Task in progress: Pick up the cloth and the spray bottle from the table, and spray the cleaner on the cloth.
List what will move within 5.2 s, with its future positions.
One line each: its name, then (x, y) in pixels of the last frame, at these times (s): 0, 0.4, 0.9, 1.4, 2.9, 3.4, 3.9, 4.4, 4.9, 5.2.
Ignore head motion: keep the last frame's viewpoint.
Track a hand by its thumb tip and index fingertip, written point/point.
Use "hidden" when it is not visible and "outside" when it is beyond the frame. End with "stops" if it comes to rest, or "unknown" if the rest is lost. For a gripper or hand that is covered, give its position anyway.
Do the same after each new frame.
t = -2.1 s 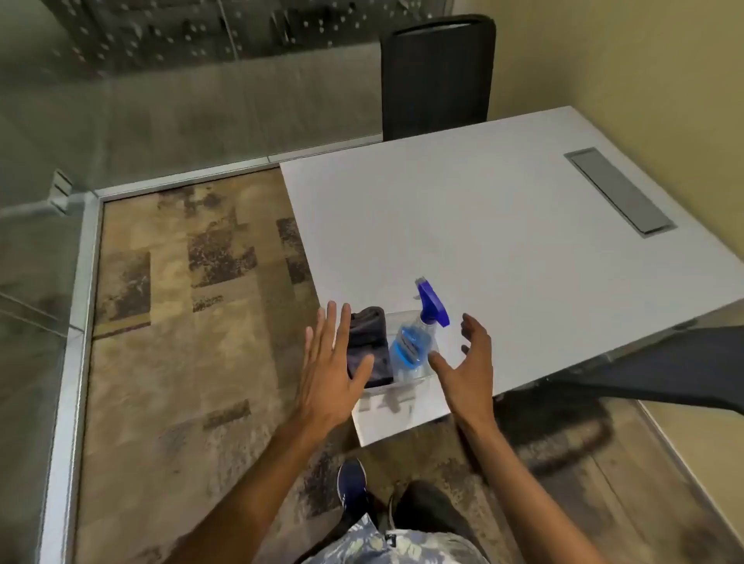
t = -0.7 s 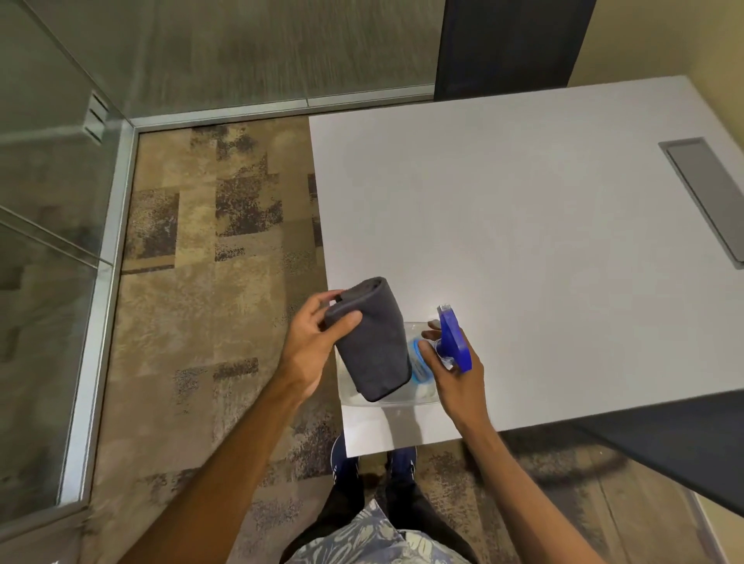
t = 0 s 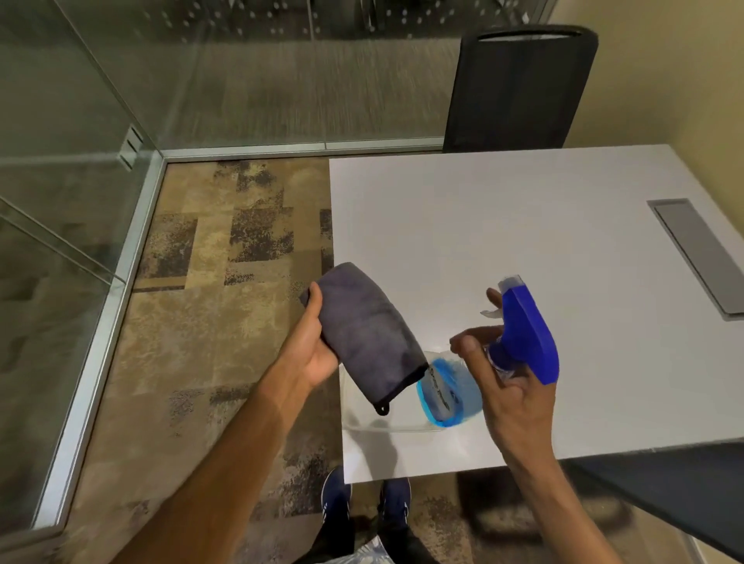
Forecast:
folded gray cloth: (367, 334) (371, 326) (379, 324) (384, 319) (378, 311) (344, 320) (346, 328) (347, 330) (357, 337) (365, 341)
blue spray bottle: (477, 372) (470, 403) (436, 442) (436, 458) (455, 404) (431, 372) (426, 383) (431, 388) (438, 390) (443, 411)
left hand: (320, 281)/(356, 290) (360, 300)/(371, 301) (350, 285)/(384, 295) (351, 281)/(385, 292) (334, 268)/(371, 278) (293, 285)/(337, 284) (296, 294)/(338, 292) (300, 294)/(339, 295) (309, 297)/(349, 300) (316, 298)/(357, 300)
right hand: (464, 336)/(477, 320) (455, 348)/(461, 337) (398, 374)/(410, 376) (399, 368)/(410, 376) (446, 321)/(449, 315) (427, 328)/(433, 308) (426, 347)/(435, 329) (432, 356)/(442, 339) (428, 366)/(457, 344) (417, 388)/(469, 348)

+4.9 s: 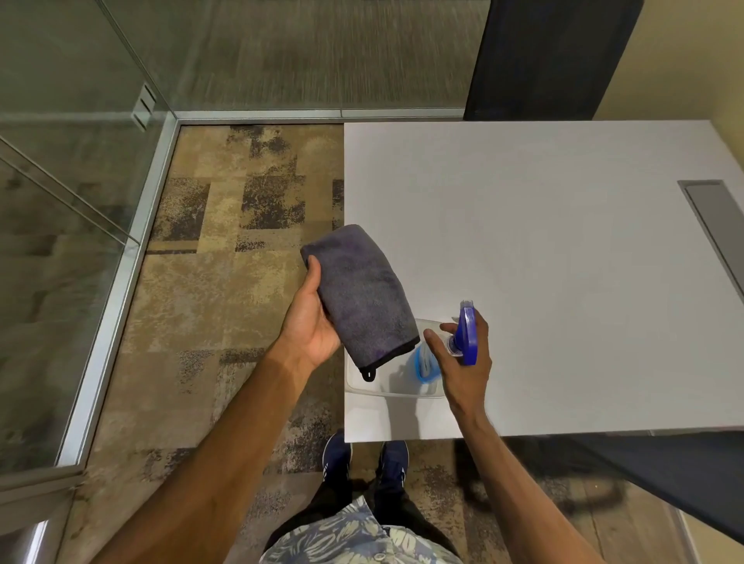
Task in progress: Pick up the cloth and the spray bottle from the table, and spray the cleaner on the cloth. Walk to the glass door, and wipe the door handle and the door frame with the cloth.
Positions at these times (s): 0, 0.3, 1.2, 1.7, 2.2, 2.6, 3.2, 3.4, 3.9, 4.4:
folded gray cloth: (363, 298) (371, 302) (366, 321) (206, 431) outside hidden hidden hidden hidden hidden
blue spray bottle: (442, 352) (445, 372) (445, 372) (445, 372) hidden hidden hidden hidden hidden hidden
left hand: (316, 255)/(357, 260) (324, 256)/(365, 261) (329, 269)/(359, 267) (109, 374)/(157, 346) outside unknown
right hand: (433, 332)/(464, 312) (421, 353)/(476, 318) (402, 361)/(400, 311) (250, 474)/(239, 404) outside unknown

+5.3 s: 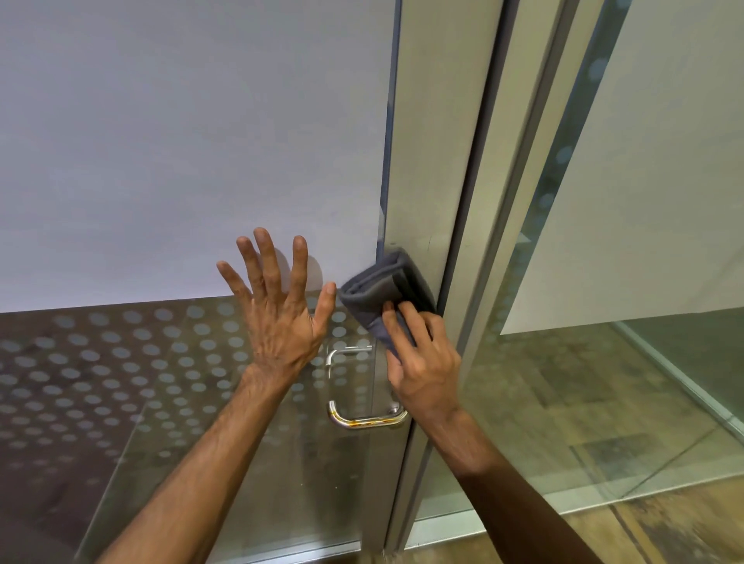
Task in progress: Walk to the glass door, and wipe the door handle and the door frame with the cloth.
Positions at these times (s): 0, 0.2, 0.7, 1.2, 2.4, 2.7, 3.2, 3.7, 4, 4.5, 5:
folded gray cloth: (388, 297) (386, 320) (459, 353) (394, 216) (382, 375) (466, 360) (402, 245) (389, 322) (390, 351) (406, 404) (466, 420)
left hand: (329, 277)/(290, 232) (328, 276)/(289, 233) (326, 275)/(285, 232) (327, 278)/(287, 232) (325, 289)/(292, 243) (323, 288)/(287, 242) (317, 287)/(282, 240) (316, 283)/(284, 239) (316, 282)/(284, 238) (311, 282)/(272, 236) (308, 277)/(270, 231)
right hand: (396, 337)/(395, 306) (402, 360)/(393, 331) (464, 358)/(477, 329) (410, 275)/(413, 231) (418, 427)/(391, 376) (475, 367)/(486, 328) (423, 298)/(406, 248) (410, 365)/(388, 321) (411, 405)/(384, 356) (420, 412)/(400, 369) (474, 422)/(477, 398)

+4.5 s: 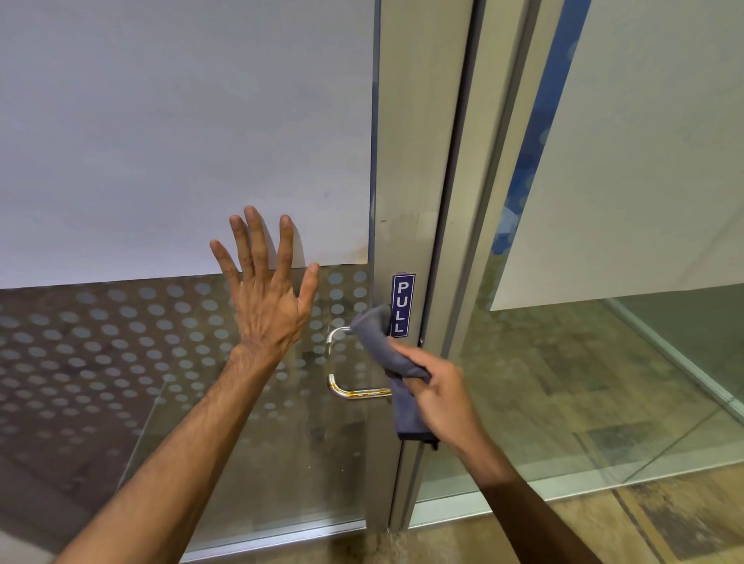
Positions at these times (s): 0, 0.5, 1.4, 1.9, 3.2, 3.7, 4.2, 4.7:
folded gray cloth: (399, 372) (455, 387) (391, 376) (388, 377) (336, 387) (326, 421) (379, 406) (331, 385)
right hand: (412, 380)/(393, 340) (462, 389)/(465, 367) (398, 390)/(398, 365) (389, 361)/(400, 369) (332, 383)/(335, 393) (322, 423)/(321, 406) (374, 426)/(408, 381) (332, 425)/(341, 375)

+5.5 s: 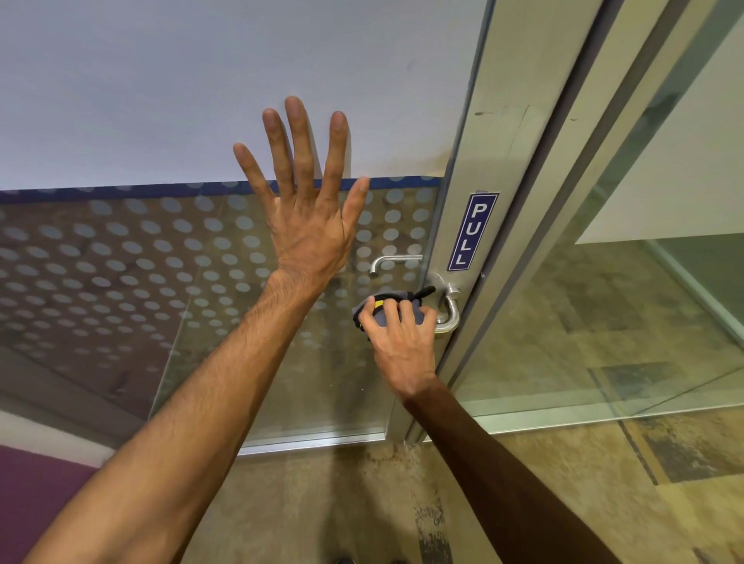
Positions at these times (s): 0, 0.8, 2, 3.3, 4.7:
folded gray cloth: (393, 312) (402, 319) (475, 347) (430, 328) (334, 334)
right hand: (396, 323)/(379, 300) (404, 329)/(387, 322) (476, 350)/(485, 311) (435, 316)/(431, 317) (337, 325)/(339, 324)

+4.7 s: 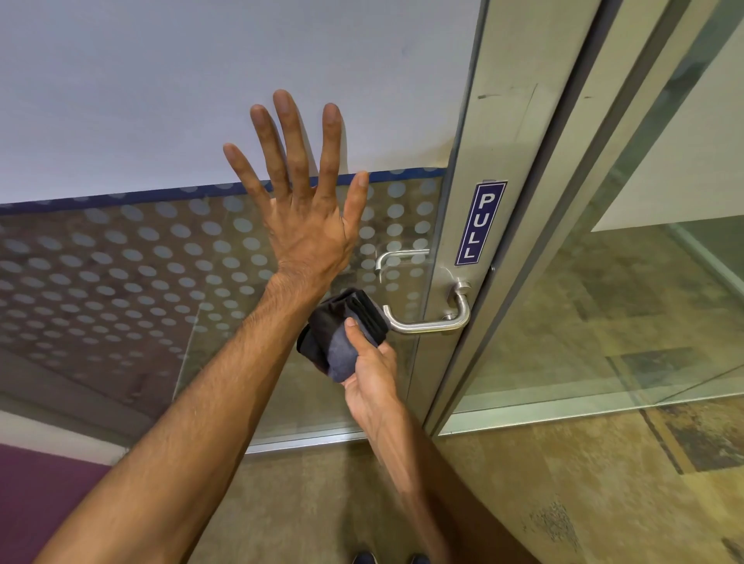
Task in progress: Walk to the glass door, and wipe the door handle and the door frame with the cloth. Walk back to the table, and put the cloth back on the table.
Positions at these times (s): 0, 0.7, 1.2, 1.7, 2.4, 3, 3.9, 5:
folded gray cloth: (341, 335) (360, 383) hidden hidden (497, 410) (541, 513) hidden hidden
left hand: (355, 165)/(315, 111) (353, 166)/(313, 109) (360, 170)/(317, 105) (452, 245)/(451, 215) (526, 335)/(499, 323) (538, 401)/(498, 393) unknown
right hand: (343, 325)/(345, 324) (392, 358)/(359, 349) unknown

